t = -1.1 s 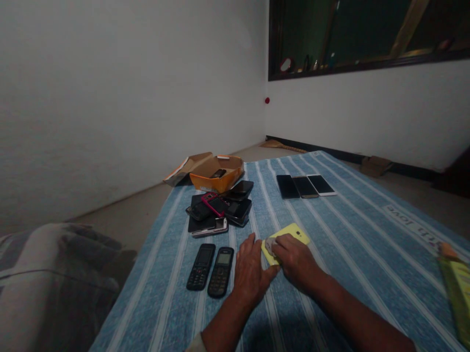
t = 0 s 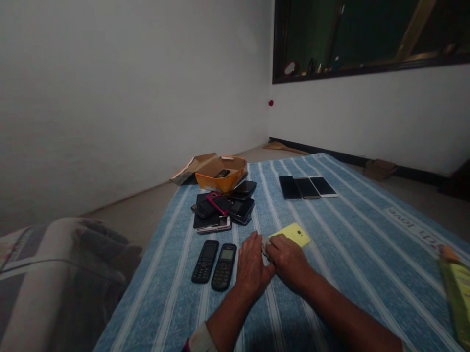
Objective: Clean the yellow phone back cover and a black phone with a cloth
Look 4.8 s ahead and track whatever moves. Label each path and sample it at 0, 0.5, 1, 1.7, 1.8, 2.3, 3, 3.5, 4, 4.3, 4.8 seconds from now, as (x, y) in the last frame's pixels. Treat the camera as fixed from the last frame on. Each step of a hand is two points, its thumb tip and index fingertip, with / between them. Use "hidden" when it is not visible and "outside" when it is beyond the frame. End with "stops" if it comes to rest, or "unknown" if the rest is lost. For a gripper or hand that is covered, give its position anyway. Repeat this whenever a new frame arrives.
small grey cloth: (267, 248) (267, 252) (268, 256) (269, 257) (269, 256) (270, 253) (277, 244) stops
left hand: (270, 261)/(262, 237) (271, 263)/(263, 237) (271, 267)/(264, 239) (273, 267)/(264, 241) stops
right hand: (267, 250)/(265, 253) (271, 255)/(269, 259) (274, 257)/(271, 266) (275, 262)/(274, 268) (276, 260)/(273, 264) (278, 258)/(273, 261) (284, 248)/(278, 248) (281, 253)/(276, 254) (285, 251)/(276, 250) stops

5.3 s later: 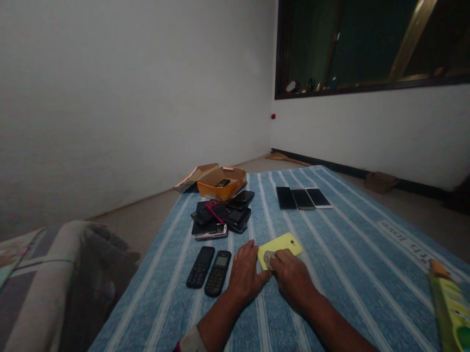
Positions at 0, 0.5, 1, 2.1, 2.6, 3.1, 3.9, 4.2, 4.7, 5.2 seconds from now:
small grey cloth: (269, 260) (283, 250) (293, 243) (283, 247) (272, 255) (271, 257) (272, 249) (288, 235) (289, 236) (287, 241)
left hand: (267, 272)/(260, 248) (267, 273)/(260, 249) (267, 272)/(260, 249) (266, 271)/(265, 250) (268, 271)/(265, 250) (268, 271)/(266, 250) (269, 257)/(267, 264) (269, 258)/(266, 264) (271, 261)/(266, 261) (273, 266)/(267, 261)
right hand: (275, 265)/(271, 267) (288, 254)/(282, 256) (300, 248)/(293, 250) (291, 253)/(283, 254) (279, 261)/(273, 264) (279, 264)/(271, 264) (280, 258)/(269, 253) (297, 242)/(286, 234) (298, 244)/(287, 237) (295, 247)/(284, 242)

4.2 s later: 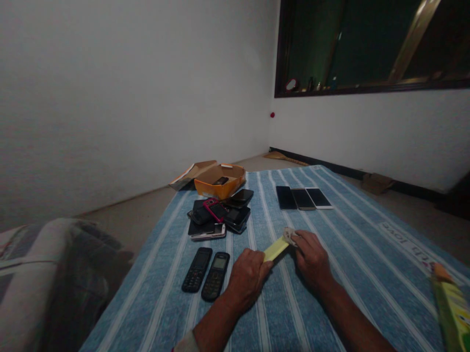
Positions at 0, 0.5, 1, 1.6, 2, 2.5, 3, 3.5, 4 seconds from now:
yellow phone back cover: (278, 248) (278, 250) (279, 252) (279, 255) (280, 254) (285, 255) (286, 257) stops
small grey cloth: (289, 237) (291, 238) (288, 243) (287, 247) (279, 252) (277, 248) (280, 247) (285, 245) (301, 235)
left hand: (270, 261)/(266, 266) (272, 264)/(266, 264) (273, 269)/(267, 264) (276, 282)/(265, 254) (275, 281)/(264, 255) (272, 276)/(271, 250) (274, 277)/(278, 254) (274, 277)/(279, 257) (273, 277)/(279, 258)
right hand: (299, 244)/(288, 236) (301, 246)/(289, 238) (297, 249)/(285, 244) (297, 253)/(285, 247) (290, 257)/(277, 252) (286, 257)/(274, 248) (291, 256)/(279, 248) (294, 253)/(283, 246) (309, 242)/(300, 234)

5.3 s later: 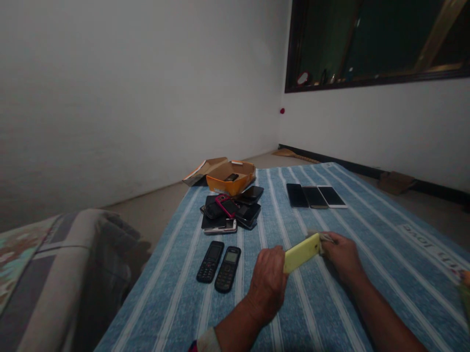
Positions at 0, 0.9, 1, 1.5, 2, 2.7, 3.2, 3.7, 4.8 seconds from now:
yellow phone back cover: (300, 254) (301, 254) (300, 255) (300, 254) (297, 255) (297, 254) (297, 252) (298, 250) (289, 249)
small grey cloth: (324, 242) (320, 235) (318, 232) (316, 232) (298, 239) (313, 233) (322, 240) (320, 237) (291, 243)
left hand: (283, 271)/(289, 253) (282, 271)/(288, 250) (282, 271)/(288, 250) (282, 271)/(287, 248) (279, 272)/(283, 247) (279, 272)/(284, 247) (279, 270)/(282, 246) (278, 266)/(283, 241) (282, 267)/(277, 245)
right hand: (323, 242)/(313, 235) (325, 241)/(315, 234) (326, 241)/(316, 232) (325, 240)/(313, 232) (305, 247)/(294, 237) (321, 239)/(310, 232) (320, 243)/(309, 234) (319, 242)/(308, 232) (296, 249)/(287, 246)

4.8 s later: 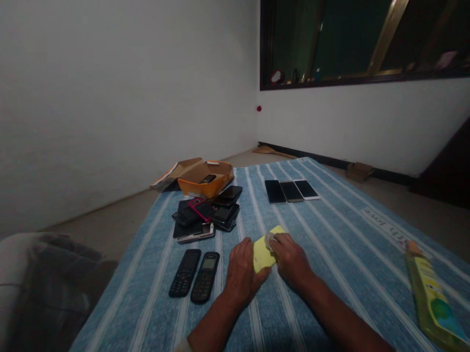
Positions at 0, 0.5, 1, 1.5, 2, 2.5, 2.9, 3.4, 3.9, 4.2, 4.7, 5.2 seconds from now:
yellow phone back cover: (269, 248) (271, 249) (270, 250) (270, 250) (272, 246) (272, 248) (268, 244) (270, 245) (261, 240) stops
small grey cloth: (271, 242) (268, 244) (268, 241) (276, 233) (279, 230) (285, 227) (290, 234) (286, 231) (283, 235) (272, 241) (272, 242) (275, 238)
left hand: (263, 267)/(257, 246) (264, 268)/(256, 250) (265, 268)/(259, 247) (269, 265)/(266, 248) (273, 257)/(269, 244) (271, 259)/(270, 240) (267, 253)/(264, 240) (269, 255)/(267, 241) (263, 247)/(257, 238) (261, 246)/(253, 242) (262, 248)/(255, 246) (264, 253)/(256, 244)
right hand: (276, 247)/(267, 246) (274, 250)/(266, 249) (272, 246)/(265, 245) (280, 238)/(272, 239) (286, 236)/(272, 226) (287, 234)/(277, 223) (293, 240)/(280, 231) (289, 236)/(278, 227) (287, 238)/(276, 229) (278, 247)/(265, 237) (281, 246)/(267, 237) (280, 244)/(269, 239)

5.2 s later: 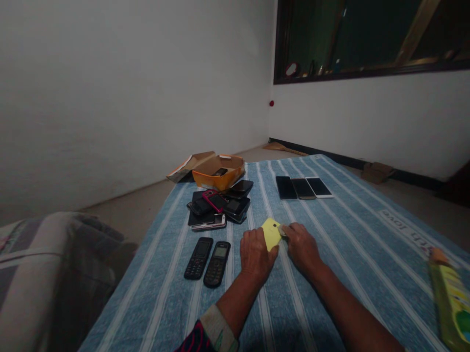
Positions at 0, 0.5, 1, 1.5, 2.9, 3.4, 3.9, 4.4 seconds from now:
yellow phone back cover: (269, 237) (271, 237) (270, 240) (272, 241) (269, 243) (271, 243) (272, 245) (273, 246)
small grey cloth: (284, 232) (273, 235) (268, 227) (277, 224) (269, 233) (274, 244) (271, 245) (270, 246)
left hand: (273, 246)/(265, 237) (274, 250)/(267, 232) (275, 251)/(267, 230) (275, 253)/(265, 228) (262, 249)/(258, 227) (256, 247)/(258, 229) (259, 247)/(262, 233) (262, 248)/(264, 235)
right hand: (289, 238)/(278, 232) (276, 239)/(269, 235) (273, 231)/(266, 229) (278, 228)/(273, 226) (271, 239)/(266, 239) (281, 251)/(271, 250) (277, 250)/(268, 248) (274, 252)/(267, 250)

